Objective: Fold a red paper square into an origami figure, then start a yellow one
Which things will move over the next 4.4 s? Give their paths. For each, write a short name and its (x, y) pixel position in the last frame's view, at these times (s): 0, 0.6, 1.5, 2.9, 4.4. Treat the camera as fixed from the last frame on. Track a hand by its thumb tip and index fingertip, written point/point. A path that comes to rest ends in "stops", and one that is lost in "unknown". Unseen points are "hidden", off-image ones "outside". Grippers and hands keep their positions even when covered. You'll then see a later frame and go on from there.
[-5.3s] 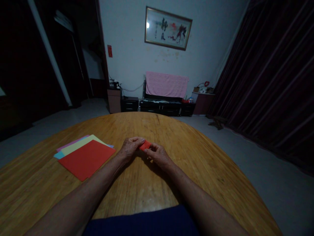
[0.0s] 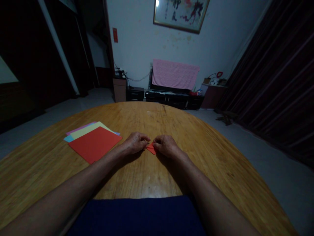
right hand: (156, 144)/(153, 146) (155, 144)/(153, 146) (161, 147)/(160, 149) (160, 149)/(160, 151) (158, 141)/(158, 145)

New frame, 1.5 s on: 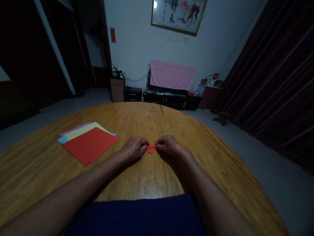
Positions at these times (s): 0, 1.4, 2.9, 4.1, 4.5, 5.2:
small folded red paper: (151, 149) (151, 149) (149, 146) (148, 145) (147, 144) (149, 142)
left hand: (146, 146)/(149, 147) (149, 146)/(149, 148) (147, 145)/(147, 144) (147, 141)/(146, 143) (148, 140)/(147, 142) (147, 140)/(148, 139)
right hand: (158, 147)/(156, 150) (157, 149)/(156, 152) (154, 141)/(155, 145) (152, 143)/(152, 148) (151, 143)/(152, 148) (153, 141)/(153, 145)

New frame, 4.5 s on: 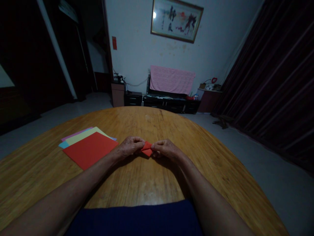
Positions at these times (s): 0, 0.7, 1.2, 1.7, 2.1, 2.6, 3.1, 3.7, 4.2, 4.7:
small folded red paper: (147, 149) (149, 147) (150, 143) (149, 142) (149, 142) (150, 143) (149, 143) (149, 143) (150, 144) (147, 147)
left hand: (148, 145)/(146, 146) (147, 144)/(148, 144) (147, 144)/(147, 144) (146, 141)/(144, 141) (148, 141)/(146, 139) (150, 143)/(149, 138) (151, 142)/(151, 139) (150, 143)/(150, 140) (151, 145)/(151, 142) (149, 143)/(148, 145)
right hand: (151, 147)/(152, 153) (153, 145)/(152, 150) (154, 143)/(153, 148) (153, 142)/(153, 147) (151, 141)/(152, 145) (151, 141)/(150, 145) (149, 141)/(148, 145) (148, 144)/(148, 146) (149, 145)/(149, 147) (148, 148)/(148, 151)

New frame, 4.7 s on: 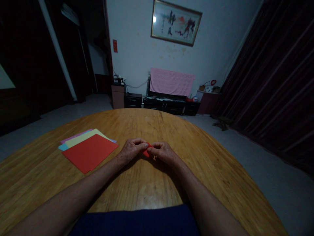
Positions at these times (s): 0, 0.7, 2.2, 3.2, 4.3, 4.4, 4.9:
small folded red paper: (147, 149) (146, 152) (150, 147) (147, 148) (149, 139) (149, 139) (148, 145)
right hand: (148, 150)/(148, 153) (149, 145)/(151, 154) (148, 147)/(152, 153) (146, 150)/(147, 154) (146, 142)/(146, 145) (147, 143)/(146, 145) (150, 148)/(149, 149)

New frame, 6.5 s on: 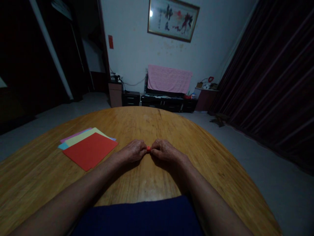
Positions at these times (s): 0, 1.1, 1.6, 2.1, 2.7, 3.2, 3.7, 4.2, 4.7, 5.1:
left hand: (147, 150)/(145, 156) (147, 150)/(147, 150) stops
right hand: (153, 152)/(155, 157) (150, 147)/(148, 151) (149, 147)/(148, 149) (147, 147)/(149, 149) (154, 147)/(155, 152) (153, 148)/(155, 153) (153, 148)/(154, 150) (152, 148)/(149, 149) stops

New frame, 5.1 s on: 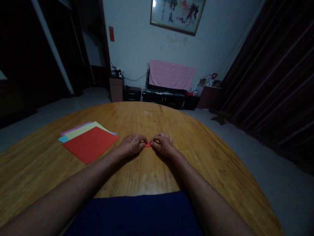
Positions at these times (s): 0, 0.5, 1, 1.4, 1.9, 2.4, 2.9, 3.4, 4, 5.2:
small folded red paper: (148, 144) (147, 144) (149, 144) (148, 144) (149, 144) (148, 141) (147, 134) (148, 134) (147, 133) (145, 133)
left hand: (144, 143)/(147, 144) (144, 142)/(147, 144) (148, 143)/(146, 143) (145, 144)/(145, 143) (144, 144)/(146, 144) (146, 143)/(146, 144) (147, 134)/(145, 136) (148, 133)/(146, 136) (149, 136)/(146, 139) (143, 135)/(146, 134)
right hand: (152, 143)/(151, 143) (150, 144)/(150, 143) (150, 143)/(150, 143) (151, 143)/(151, 143) (149, 146)/(151, 143) (149, 144)/(149, 142) (149, 134)/(149, 130) (147, 136)/(148, 132) (146, 138)/(146, 134) (145, 135)/(146, 131)

